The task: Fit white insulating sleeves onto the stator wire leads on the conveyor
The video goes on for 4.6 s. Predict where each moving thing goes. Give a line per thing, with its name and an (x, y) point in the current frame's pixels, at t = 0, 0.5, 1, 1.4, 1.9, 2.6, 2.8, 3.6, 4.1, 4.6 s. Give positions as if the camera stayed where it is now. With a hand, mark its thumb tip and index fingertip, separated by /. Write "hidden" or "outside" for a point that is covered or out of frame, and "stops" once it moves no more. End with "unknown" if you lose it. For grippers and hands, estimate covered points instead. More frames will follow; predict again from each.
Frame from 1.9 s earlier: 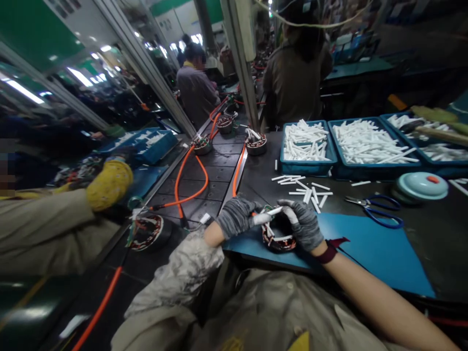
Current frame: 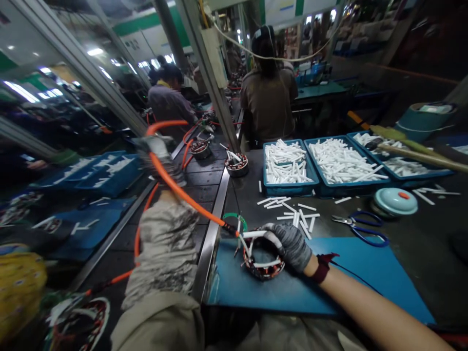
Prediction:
copper-wound stator with orange cable: (263, 254) (274, 265) (275, 270) (274, 268) (273, 267) (275, 266) (269, 261) (270, 263) (267, 261) (267, 259)
white insulating sleeve: hidden hidden hidden hidden hidden hidden hidden (313, 268) (286, 262) (286, 262)
right hand: (265, 229)/(258, 230) (277, 242)/(272, 247) (283, 253)/(267, 244) (272, 272)/(268, 263) (269, 258)/(266, 255) (296, 278)/(296, 259) (293, 270)/(291, 257) (308, 267)/(304, 261) (292, 261)/(286, 259) (283, 261)/(307, 294)

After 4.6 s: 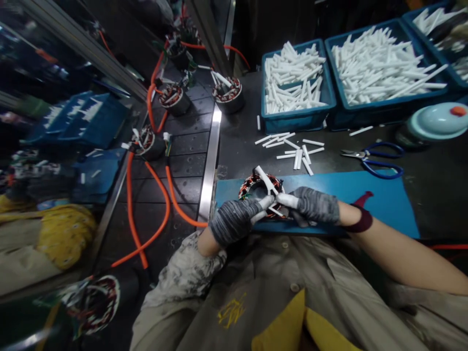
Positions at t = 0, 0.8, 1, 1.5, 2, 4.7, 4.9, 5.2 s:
copper-wound stator with orange cable: (261, 195) (263, 191) (264, 191) (265, 191) (265, 191) (155, 138) stops
copper-wound stator with orange cable: hidden hidden hidden hidden hidden (152, 207) (195, 204) (253, 201)
white insulating sleeve: (280, 196) (290, 178) (290, 178) (290, 178) (290, 178) hidden hidden hidden
white insulating sleeve: hidden (321, 189) (315, 197) (287, 200) (289, 199) hidden hidden hidden
left hand: (262, 211)/(272, 198) (275, 210)/(277, 196) (274, 209)/(278, 196) (275, 207)/(276, 193) (276, 204)/(278, 195) (173, 203)/(151, 196) unknown
right hand: (277, 195)/(298, 221) (320, 190)/(321, 183) (316, 197)/(313, 193) (294, 201)/(294, 209) (293, 198)/(288, 200) (300, 205)/(293, 203) (300, 205)/(294, 202) (302, 202)/(298, 199)

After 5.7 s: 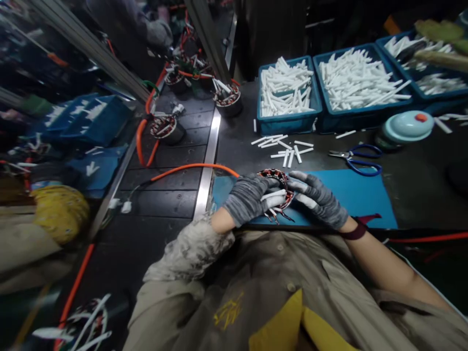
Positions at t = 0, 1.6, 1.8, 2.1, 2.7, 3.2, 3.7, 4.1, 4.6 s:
copper-wound stator with orange cable: (273, 191) (274, 195) (270, 195) (265, 192) (255, 191) stops
white insulating sleeve: hidden hidden hidden hidden (306, 152) (304, 165) (284, 177) (278, 180) (285, 177)
left hand: (280, 199)/(279, 183) (287, 196)/(278, 187) (268, 217)/(274, 184) (250, 207)/(257, 198) (244, 209)/(249, 198) (258, 202)/(264, 188) (258, 203)/(266, 190) (256, 201)/(266, 187) (264, 206)/(268, 189)
right hand: (297, 196)/(285, 185) (289, 188)/(286, 185) (295, 188)/(292, 180) unknown

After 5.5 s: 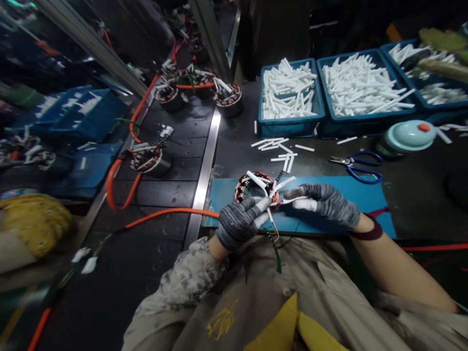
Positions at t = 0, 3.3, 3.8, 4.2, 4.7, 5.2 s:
copper-wound stator with orange cable: (257, 194) (155, 105) hidden hidden hidden hidden
copper-wound stator with orange cable: hidden (204, 185) (246, 191) (257, 196) (268, 197) (266, 197)
left hand: (268, 209)/(270, 198) (222, 199)/(217, 178) unknown
right hand: (289, 203)/(282, 200) (313, 202)/(309, 197) (256, 201)/(245, 181) (264, 199)/(251, 195) (303, 196)/(296, 189) (283, 206)/(274, 189)

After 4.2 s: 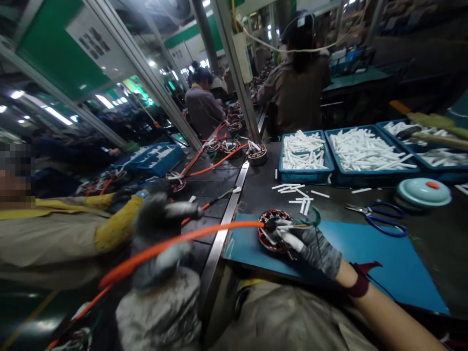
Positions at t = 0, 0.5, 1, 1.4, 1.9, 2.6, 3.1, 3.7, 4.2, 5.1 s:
copper-wound stator with orange cable: (276, 231) (286, 231) (284, 234) (279, 236) (281, 237) (281, 236) (281, 238) (281, 239) (284, 239) (280, 238)
right hand: (282, 234)/(271, 230) (320, 237)/(314, 229) (301, 244)/(292, 226) (290, 237)/(289, 230) (288, 237)/(283, 231) (287, 234)/(283, 232) (284, 233)/(281, 231) (283, 234)/(280, 232) (303, 239)/(299, 238) (297, 248)/(298, 244)

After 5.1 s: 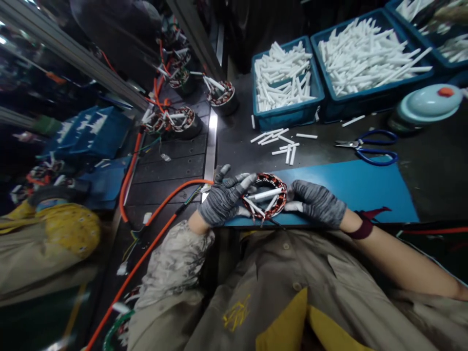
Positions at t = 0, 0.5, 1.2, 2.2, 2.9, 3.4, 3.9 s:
copper-wound stator with orange cable: (265, 196) (267, 178) (264, 181) stops
white insulating sleeve: hidden hidden (301, 173) (291, 184) (288, 164) (289, 166) (291, 167)
white insulating sleeve: hidden hidden (292, 153) (292, 153) (298, 166) (303, 177) (281, 195)
left hand: (255, 211)/(255, 176) (286, 200)/(273, 162) (261, 194)/(268, 180) (268, 211)/(275, 185) (275, 196)/(278, 180) (275, 196)/(278, 184) (275, 199)/(280, 186)
right hand: (284, 202)/(286, 196) (289, 154)/(283, 152) (298, 179)/(285, 176) (293, 184)/(293, 181) (293, 153)/(290, 150) (303, 182)/(298, 178) (277, 196)/(283, 211)

